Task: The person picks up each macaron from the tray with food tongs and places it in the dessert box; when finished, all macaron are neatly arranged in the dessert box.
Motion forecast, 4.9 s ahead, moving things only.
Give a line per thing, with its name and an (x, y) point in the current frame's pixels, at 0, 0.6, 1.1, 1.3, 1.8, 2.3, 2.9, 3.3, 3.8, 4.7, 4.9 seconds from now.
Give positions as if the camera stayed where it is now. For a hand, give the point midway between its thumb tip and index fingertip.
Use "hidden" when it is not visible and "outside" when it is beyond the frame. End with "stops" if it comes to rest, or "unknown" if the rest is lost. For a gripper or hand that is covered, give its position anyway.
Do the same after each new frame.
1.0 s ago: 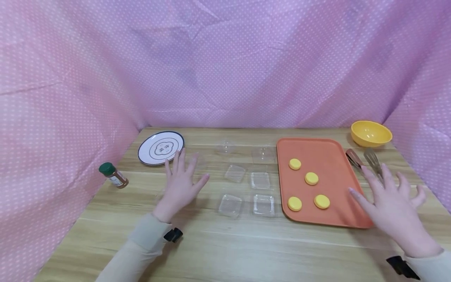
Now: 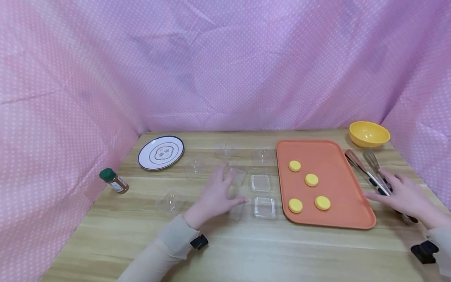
metal food tongs: (381, 183) (381, 183) (375, 179) (376, 180) (381, 179) (384, 178) (374, 179) (368, 190) (368, 203) (354, 204) (355, 204)
left hand: (242, 187) (263, 204) stops
right hand: (376, 182) (370, 181) (375, 181) (377, 181) (387, 178) (387, 179) (369, 185) (368, 195) (371, 209) (365, 214) (365, 214)

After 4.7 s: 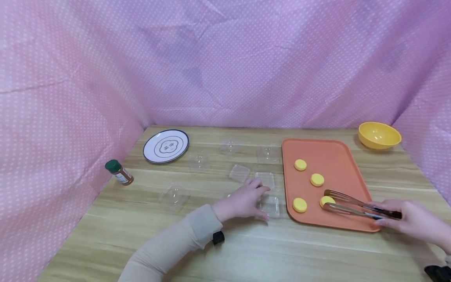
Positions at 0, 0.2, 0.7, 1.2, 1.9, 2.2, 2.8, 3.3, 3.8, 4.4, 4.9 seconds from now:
metal food tongs: (371, 210) (370, 209) (372, 209) (372, 209) (368, 203) (362, 200) (341, 197) (327, 200) (320, 200) (318, 200) (321, 203)
yellow macaron: (327, 202) (327, 202) (329, 201) (328, 200) (320, 193) (312, 189) (293, 191) (280, 196) (274, 197) (272, 202) (270, 204)
right hand: (373, 217) (372, 218) (373, 217) (373, 217) (366, 208) (358, 203) (335, 201) (321, 206) (313, 205) (311, 204) (314, 207)

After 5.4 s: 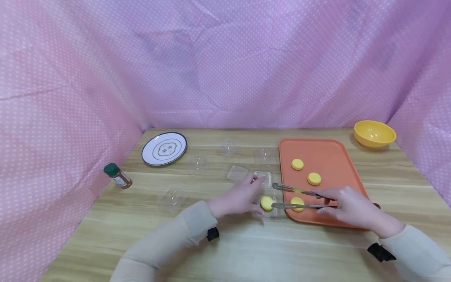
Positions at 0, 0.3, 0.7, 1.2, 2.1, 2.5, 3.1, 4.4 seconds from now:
metal food tongs: (321, 201) (321, 200) (322, 202) (320, 203) (321, 202) (336, 197) (371, 191) (357, 190)
left hand: (265, 196) (252, 193) (233, 204) (227, 208) (232, 207) stops
right hand: (314, 205) (314, 204) (314, 206) (312, 207) (315, 206) (329, 200) (367, 194) (356, 193)

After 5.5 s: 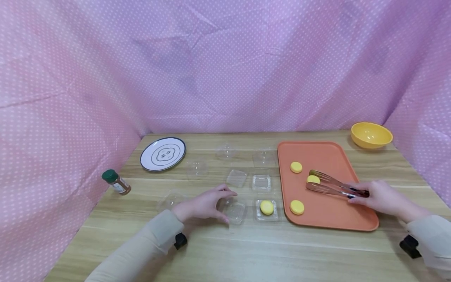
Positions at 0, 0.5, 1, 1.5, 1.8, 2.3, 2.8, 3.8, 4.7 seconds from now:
metal food tongs: (350, 190) (350, 190) (351, 190) (353, 186) (351, 185) (341, 180) (329, 179) (292, 198) (276, 202)
yellow macaron: (313, 181) (313, 182) (313, 182) (312, 178) (310, 176) (300, 171) (287, 172) (252, 199) (238, 207)
right hand: (348, 194) (350, 195) (350, 194) (349, 189) (348, 187) (337, 182) (323, 182) (288, 201) (269, 206)

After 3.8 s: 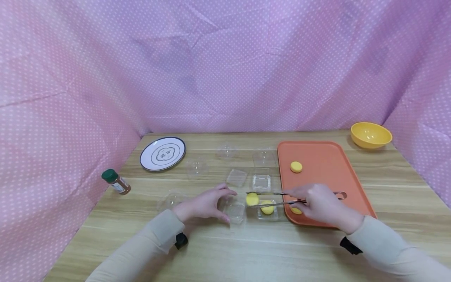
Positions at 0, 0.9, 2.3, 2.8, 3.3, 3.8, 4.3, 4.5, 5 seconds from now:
metal food tongs: (292, 197) (277, 202) (278, 203) (282, 202) (287, 203) (292, 203) (297, 203) stops
yellow macaron: (252, 199) (238, 207) (233, 209) (236, 204) stops
left hand: (232, 211) (233, 212) (232, 212) (233, 211) (233, 207) (230, 186) (232, 175) (233, 174) (237, 175)
right hand: (288, 200) (270, 206) (270, 206) (274, 204) (279, 205) (285, 205) (289, 207) stops

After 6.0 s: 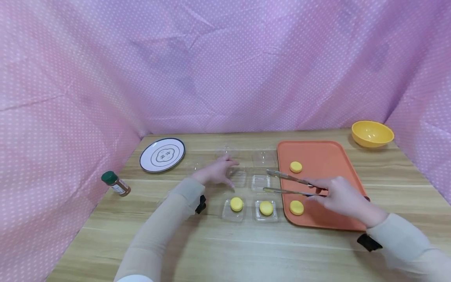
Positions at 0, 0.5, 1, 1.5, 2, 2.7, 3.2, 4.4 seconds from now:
metal food tongs: (312, 189) (326, 173) (332, 173) (333, 174) (332, 175) (331, 177) (330, 176) (303, 168)
yellow macaron: (296, 167) (296, 167) (296, 167) (296, 167) (296, 167) (296, 167) (294, 169) (268, 162)
right hand: (306, 193) (319, 176) (326, 174) (327, 176) (326, 180) (325, 182) (326, 183) (299, 172)

